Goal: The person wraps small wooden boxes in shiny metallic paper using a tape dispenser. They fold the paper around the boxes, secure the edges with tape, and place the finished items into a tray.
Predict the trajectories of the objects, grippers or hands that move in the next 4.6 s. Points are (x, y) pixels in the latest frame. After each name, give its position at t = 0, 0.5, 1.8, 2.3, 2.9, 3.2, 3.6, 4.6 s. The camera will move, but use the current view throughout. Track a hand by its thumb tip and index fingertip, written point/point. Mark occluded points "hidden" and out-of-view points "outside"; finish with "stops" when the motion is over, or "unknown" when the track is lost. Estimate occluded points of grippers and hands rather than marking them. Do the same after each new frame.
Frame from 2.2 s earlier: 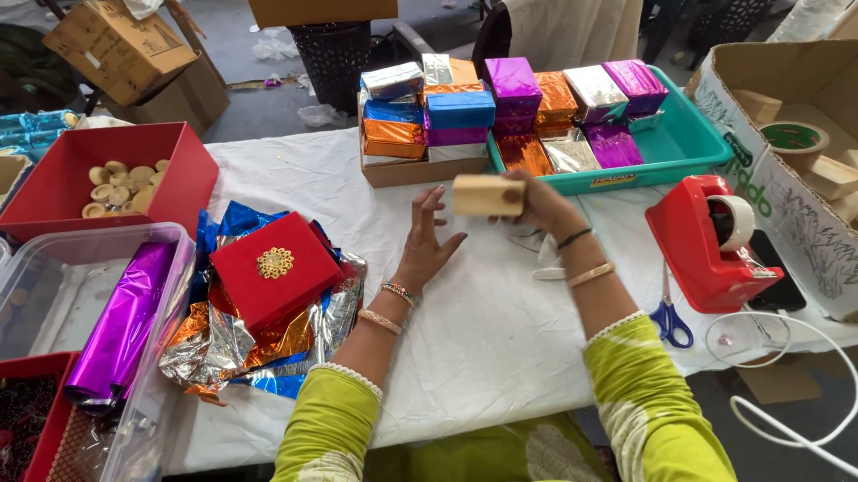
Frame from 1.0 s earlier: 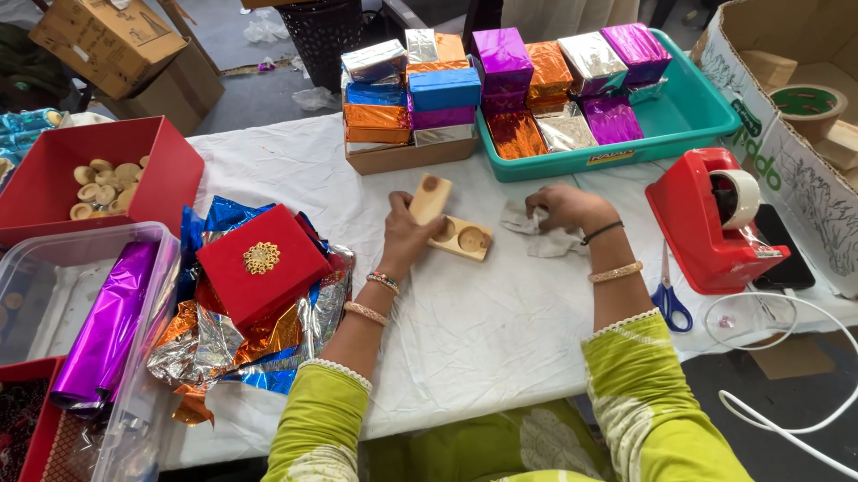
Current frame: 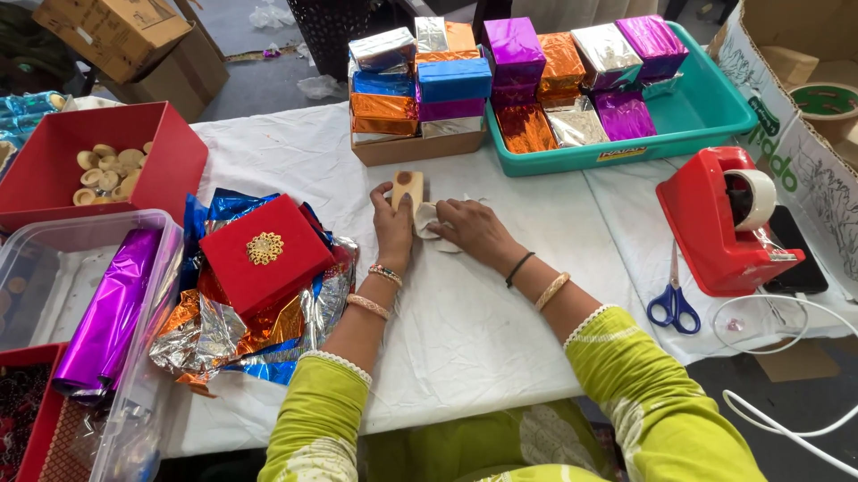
small wooden box with swivel lid: (409, 201) (454, 235) (435, 228) stops
off-white wiping cloth: (432, 222) (438, 179) (572, 206) stops
left hand: (407, 196)/(392, 184) (451, 207)/(445, 187) (361, 156)/(364, 150) (139, 173)/(121, 157) (145, 191)/(125, 193) (146, 180)/(126, 189) (147, 193)/(132, 199) (138, 187)/(133, 189)
right hand: (431, 226)/(445, 219) (452, 202)/(441, 189) (458, 214)/(467, 220) (462, 207)/(468, 210) stops

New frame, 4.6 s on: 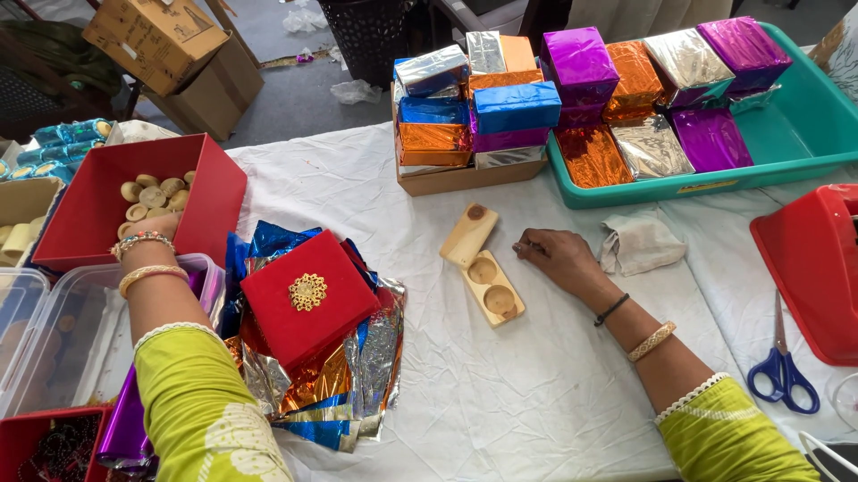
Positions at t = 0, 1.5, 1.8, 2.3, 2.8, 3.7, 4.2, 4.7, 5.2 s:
small wooden box with swivel lid: (483, 266) (483, 266) (483, 266) (483, 266) (483, 266) (479, 258) (499, 274) (505, 267) (497, 265)
small round wooden cap: hidden (480, 258) (490, 275) (490, 280) (488, 277) (485, 272) hidden hidden hidden
small round wooden cap: hidden hidden hidden (467, 264) (505, 305) (509, 292) hidden hidden hidden
left hand: (172, 223)/(168, 223) (470, 248)/(471, 236) (481, 264)/(482, 253) (476, 261)/(483, 254) (507, 302)/(508, 293) (474, 267)/(458, 230) (493, 299)/(497, 255) (488, 303)/(478, 274) (296, 394)/(259, 371)
right hand: (517, 250)/(524, 252) (521, 240)/(523, 246) (510, 260)/(508, 253) (505, 274)/(505, 269) (519, 248)/(513, 250) (508, 324)/(520, 272) (531, 307)/(515, 247) (523, 294)/(516, 255) (516, 294)/(512, 247)

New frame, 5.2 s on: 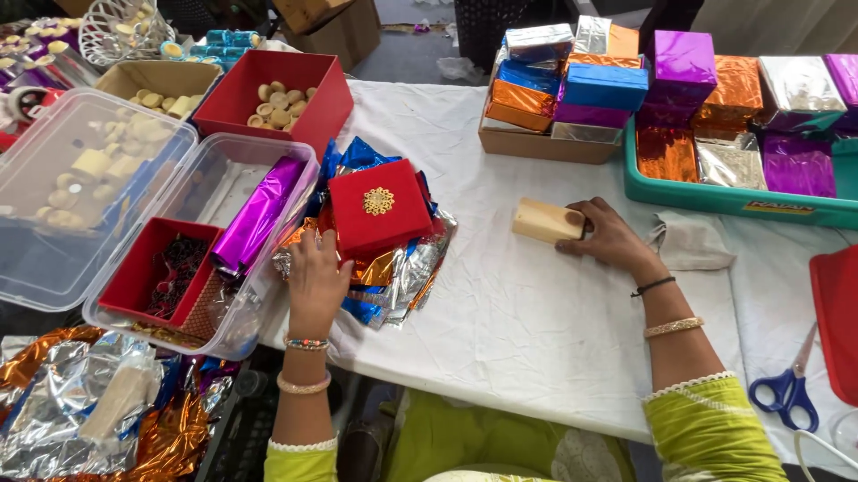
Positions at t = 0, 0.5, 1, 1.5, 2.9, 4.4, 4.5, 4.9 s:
orange and silver foil sheet: (298, 254) (316, 241) (323, 257) (331, 266) (317, 245) (268, 250) (263, 263) (406, 245)
left hand: (354, 261)/(333, 233) (303, 235)/(306, 225) (309, 237)/(309, 226) (335, 263)/(324, 232) (348, 273)/(337, 271) (246, 284)/(228, 277) (238, 298)/(219, 293) (375, 315)/(391, 293)
right hand: (557, 248)/(567, 210) (557, 248)/(568, 210) (549, 228)/(562, 198) (361, 257)/(352, 233) (361, 235)/(360, 226) (375, 228)/(369, 203) (378, 224)/(372, 203) (452, 190)/(444, 168)

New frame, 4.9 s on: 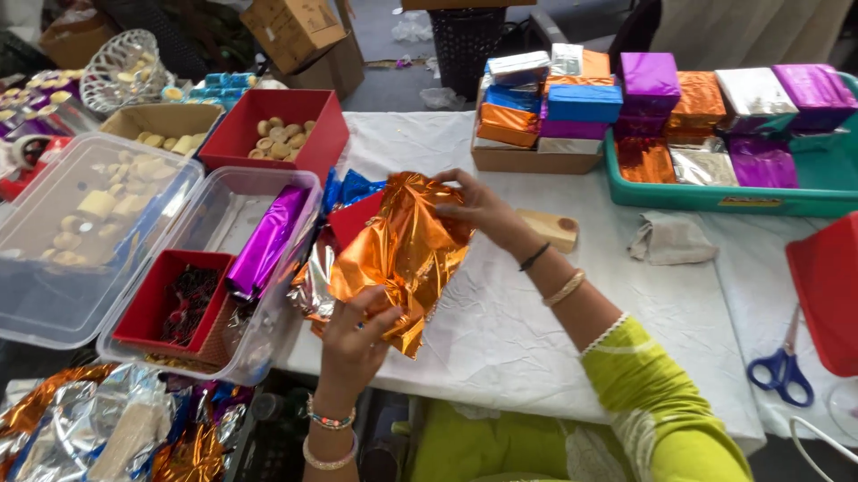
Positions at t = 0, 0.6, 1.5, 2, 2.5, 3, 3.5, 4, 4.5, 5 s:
small wooden box with swivel lid: (550, 230) (549, 229) (548, 228) (575, 199) (611, 166) (571, 216) (573, 216) (575, 217) (576, 210) (584, 172)
orange and silver foil sheet: (402, 257) (508, 271) (491, 241) (493, 189) (524, 234) (528, 215) (535, 243) (534, 272) (522, 265) (534, 251)
left hand: (378, 328)/(392, 304) (452, 267)/(445, 237) (455, 206)/(447, 202) (461, 204)/(463, 189) (544, 269)/(543, 260) (484, 226)/(491, 217) (488, 222)/(480, 217) (496, 233)/(484, 221) (485, 231)/(495, 228) (515, 254)/(504, 210)
right hand: (441, 202)/(432, 182) (551, 212)/(544, 206) (542, 239)/(543, 205) (578, 223)/(599, 190) (603, 185)/(631, 158) (576, 236)/(596, 209) (583, 197)/(559, 191) (579, 200)/(583, 185) (569, 227)/(583, 189) (572, 189)/(606, 152)

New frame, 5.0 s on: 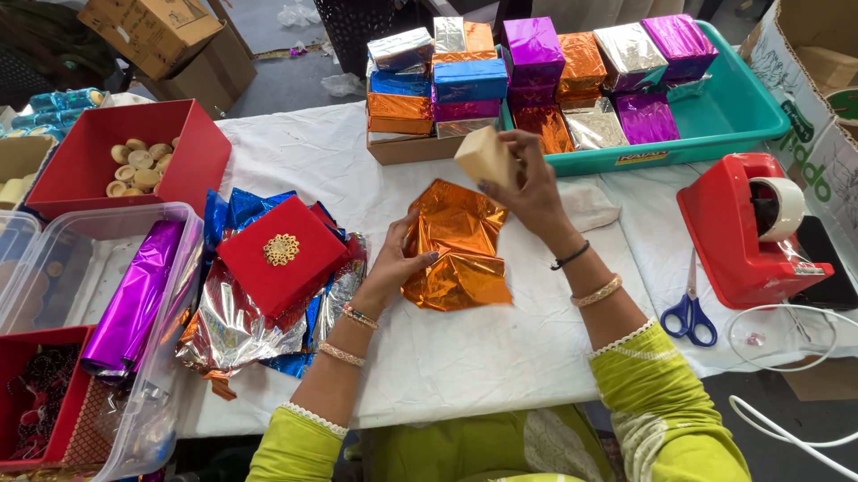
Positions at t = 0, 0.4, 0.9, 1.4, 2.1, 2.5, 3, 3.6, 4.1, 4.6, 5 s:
small wooden box with swivel lid: (488, 159) (447, 215) (454, 213) (447, 215) (445, 242) (448, 242) (452, 242) hidden hidden hidden hidden
orange and silver foil sheet: (456, 246) (449, 256) (450, 269) (457, 268) (458, 251) (457, 247) (455, 249) (442, 226) stops
left hand: (436, 254)/(419, 210) (431, 258)/(394, 206) (431, 258)/(414, 212) (423, 254)/(412, 219) (413, 255)/(410, 222) (404, 255)/(408, 230) (434, 329)/(434, 305) (408, 220)/(401, 226) (407, 220)/(399, 219) (450, 254)/(446, 232) (447, 260)/(436, 227)
right hand: (478, 180)/(503, 137) (445, 235)/(449, 189) (454, 235)/(457, 192) (445, 236)/(449, 192) (450, 265)/(435, 227) (451, 263)/(433, 227) (461, 232)/(453, 222) (465, 217)/(457, 214) (459, 218)/(466, 216) (464, 213)/(466, 208) (478, 206)/(479, 198)

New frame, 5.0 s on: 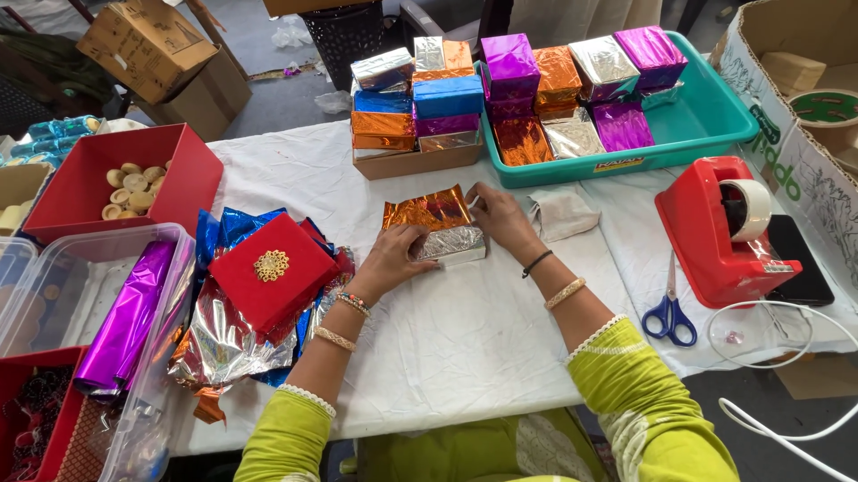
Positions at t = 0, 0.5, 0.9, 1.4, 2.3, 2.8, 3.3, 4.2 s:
orange and silver foil sheet: (433, 229) (428, 230) (422, 230) (420, 232) (434, 238) (436, 234) (447, 232) (444, 242)
left hand: (437, 267)/(425, 234) (436, 267)/(421, 237) (392, 239)/(379, 233) (404, 211)/(396, 197) (419, 239)/(413, 221) (417, 228)/(415, 223) (421, 236)/(416, 225) (416, 243)/(419, 236)
right hand: (466, 212)/(467, 204) (453, 267)/(443, 228) (450, 265)/(443, 228) (449, 265)/(441, 226) (451, 268)/(438, 226) (449, 266)/(446, 220) (463, 210)/(473, 187) (468, 241)/(462, 234)

